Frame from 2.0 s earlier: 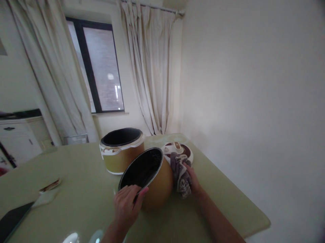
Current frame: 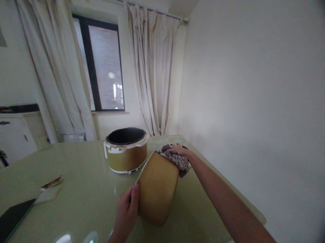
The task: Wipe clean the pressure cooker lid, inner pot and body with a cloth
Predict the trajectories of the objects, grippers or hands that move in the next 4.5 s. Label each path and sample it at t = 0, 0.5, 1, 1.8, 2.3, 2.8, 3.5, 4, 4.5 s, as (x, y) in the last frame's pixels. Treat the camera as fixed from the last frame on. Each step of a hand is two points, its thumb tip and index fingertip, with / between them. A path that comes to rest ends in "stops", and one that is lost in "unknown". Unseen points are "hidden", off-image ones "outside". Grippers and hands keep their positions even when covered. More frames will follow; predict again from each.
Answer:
gold inner pot with black interior: (157, 188) (159, 187) (160, 188) (165, 173) hidden hidden (162, 172) (169, 176) (172, 176)
grey cleaning cloth: hidden (175, 159) (161, 177) (165, 175) (163, 182) (160, 178) (172, 201) (196, 202) (153, 202)
left hand: (138, 186)/(139, 201) (139, 175)/(143, 185) (149, 176)/(148, 176) (156, 185)/(155, 187) unknown

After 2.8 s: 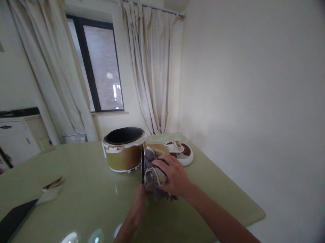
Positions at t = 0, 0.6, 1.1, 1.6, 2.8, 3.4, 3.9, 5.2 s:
gold inner pot with black interior: hidden (159, 170) (166, 173) (167, 173) (161, 173) (161, 173) (159, 174) (155, 173)
grey cleaning cloth: (157, 175) (169, 198) (192, 198) (148, 199) hidden (145, 179) (136, 173) (140, 186)
right hand: (155, 180)/(152, 163) (169, 206)/(168, 189) (192, 192)/(197, 181) (165, 191)/(155, 173) (173, 155)/(173, 156) (175, 158)/(169, 151) (172, 157)/(165, 151) (166, 152)/(161, 150)

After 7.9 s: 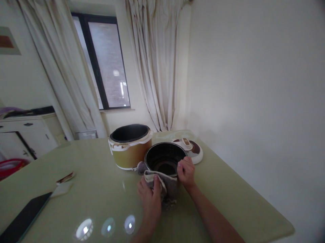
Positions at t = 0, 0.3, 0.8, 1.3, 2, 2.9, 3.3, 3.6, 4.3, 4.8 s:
gold inner pot with black interior: (166, 166) (166, 162) (167, 160) (169, 154) (170, 157) (166, 160) (165, 162) (163, 165) (163, 166) (166, 158)
grey cleaning cloth: hidden (153, 176) (151, 174) (154, 169) (162, 149) (161, 164) (169, 164) (167, 169) (162, 170) (170, 159)
right hand: (179, 163)/(181, 173) (174, 160)/(178, 171) (175, 157)/(178, 167) (164, 162)/(174, 162) (168, 163)/(174, 164) (171, 166)/(179, 162) (184, 160)/(184, 150) (178, 169)/(172, 160) (163, 177)/(168, 174) (179, 165)/(176, 156)

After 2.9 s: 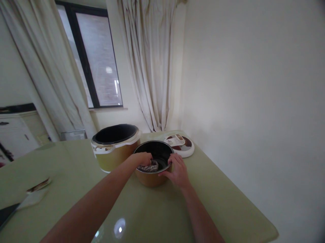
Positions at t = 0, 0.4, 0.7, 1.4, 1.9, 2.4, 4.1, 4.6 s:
gold inner pot with black interior: (153, 163) (153, 165) (150, 168) (150, 169) (155, 160) (155, 161) (150, 169) (152, 166)
grey cleaning cloth: (150, 166) (157, 167) (155, 172) (149, 174) (159, 161) (155, 164) hidden (151, 169)
left hand: (154, 166)/(151, 164) (165, 164)/(163, 166) (158, 176)/(160, 175) (150, 177)/(150, 177) (161, 165)/(158, 163) (157, 165)/(153, 166) unknown
right hand: (159, 170)/(168, 164) (173, 162)/(173, 152) (166, 173)/(160, 163) (150, 181)/(155, 178) (167, 168)/(164, 158) (161, 167)/(163, 165) (147, 187)/(156, 174) (169, 169)/(171, 155)

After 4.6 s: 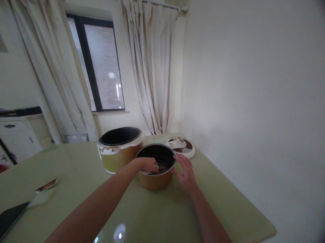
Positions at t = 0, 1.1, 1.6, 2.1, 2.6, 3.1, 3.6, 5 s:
gold inner pot with black interior: (155, 167) (150, 175) (149, 173) (151, 172) (149, 176) stops
grey cleaning cloth: (154, 170) (150, 182) (143, 173) (138, 165) (160, 147) (163, 163) (135, 165) hidden
left hand: (158, 174)/(155, 174) (149, 190)/(159, 184) unknown
right hand: (171, 170)/(173, 156) (149, 194)/(161, 181) (144, 190)/(158, 184) (146, 188)/(159, 182) (148, 191)/(160, 185) (146, 188)/(158, 183) (147, 189)/(161, 184) (145, 189)/(158, 183)

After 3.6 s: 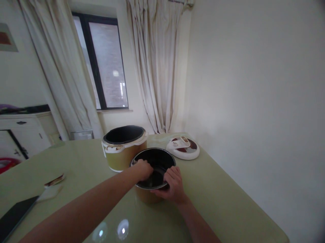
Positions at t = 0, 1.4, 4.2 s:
grey cleaning cloth: (138, 164) hidden (152, 177)

